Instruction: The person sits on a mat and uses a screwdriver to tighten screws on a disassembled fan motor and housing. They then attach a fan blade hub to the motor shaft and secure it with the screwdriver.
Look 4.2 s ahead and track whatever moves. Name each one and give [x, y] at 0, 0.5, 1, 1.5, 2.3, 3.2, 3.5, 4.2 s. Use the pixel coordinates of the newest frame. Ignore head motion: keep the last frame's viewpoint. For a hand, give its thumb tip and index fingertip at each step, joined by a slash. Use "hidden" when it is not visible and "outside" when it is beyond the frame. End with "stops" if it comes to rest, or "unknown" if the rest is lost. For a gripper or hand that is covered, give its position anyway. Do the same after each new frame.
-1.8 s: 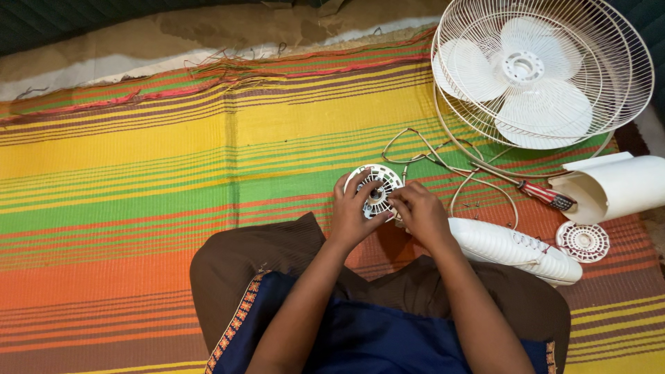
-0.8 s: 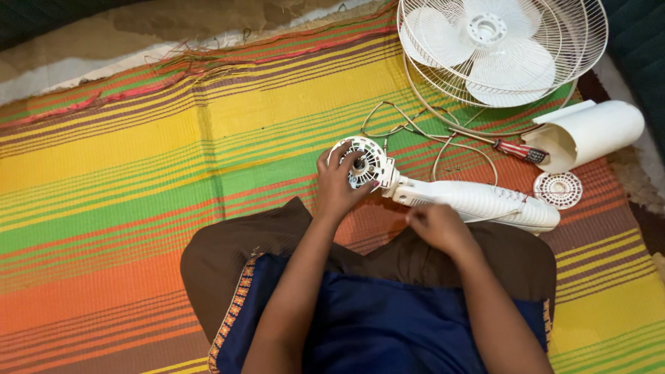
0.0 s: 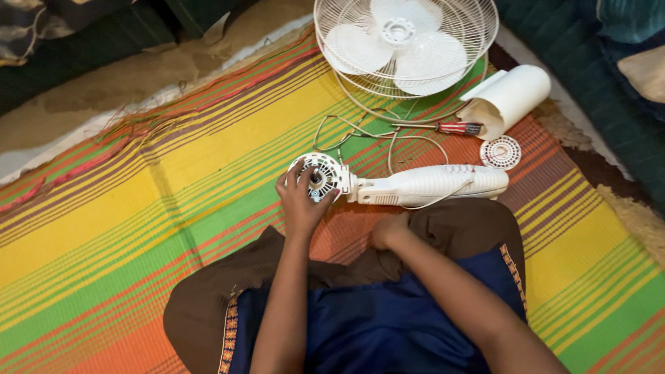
red and black handled screwdriver: [445, 128] [445, 128] [446, 127] [447, 123] [380, 139] [361, 163] stops
right hand: [368, 242]/[379, 229] [360, 241]/[363, 222] [460, 126]/[480, 122] [461, 111]/[485, 107] [397, 148]/[426, 110] [376, 172]/[389, 139] stops

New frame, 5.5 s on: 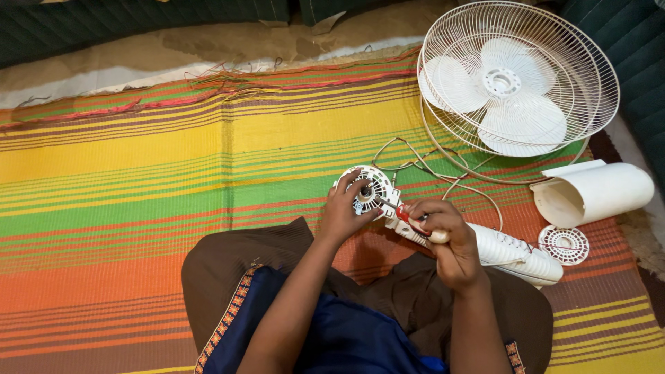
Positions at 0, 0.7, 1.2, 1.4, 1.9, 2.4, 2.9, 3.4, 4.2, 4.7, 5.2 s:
red and black handled screwdriver: [407, 217] [422, 205] [429, 203] [423, 202] [408, 177] [411, 185] [409, 189] [404, 189] [427, 191] [422, 198] [401, 194]
left hand: [380, 214]/[368, 182] [382, 214]/[369, 182] [382, 215]/[370, 183] [381, 214]/[370, 182] [380, 216]/[370, 184] [382, 217]/[369, 184] [382, 218]/[371, 187] [381, 218]/[376, 186] [382, 219]/[383, 186] [381, 218]/[381, 182] [383, 217]/[383, 180]
right hand: [431, 235]/[425, 225] [427, 208]/[464, 196] [464, 221]/[468, 185] [449, 212]/[461, 183] [437, 165]/[413, 151] [449, 189]/[450, 163] [441, 189]/[429, 170] [430, 174]/[425, 163] [463, 188]/[450, 170] [467, 206]/[446, 189] [415, 195]/[408, 180]

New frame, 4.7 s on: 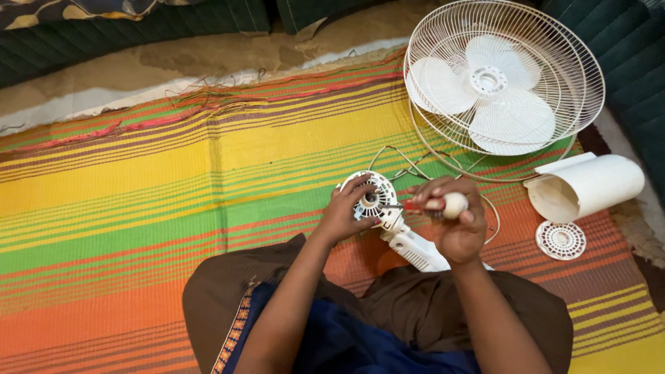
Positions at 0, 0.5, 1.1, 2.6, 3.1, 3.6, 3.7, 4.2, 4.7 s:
red and black handled screwdriver: [419, 207] [397, 205] [395, 190] [418, 189] [420, 188] [406, 205] [407, 208] [422, 204] [407, 209]
right hand: [464, 212]/[441, 195] [412, 206]/[402, 190] [413, 182]/[402, 166] [463, 181]/[445, 167] [473, 176]/[456, 159] [405, 195]/[432, 180] [416, 200]/[431, 183] [462, 202]/[454, 181] [438, 208]/[431, 194]

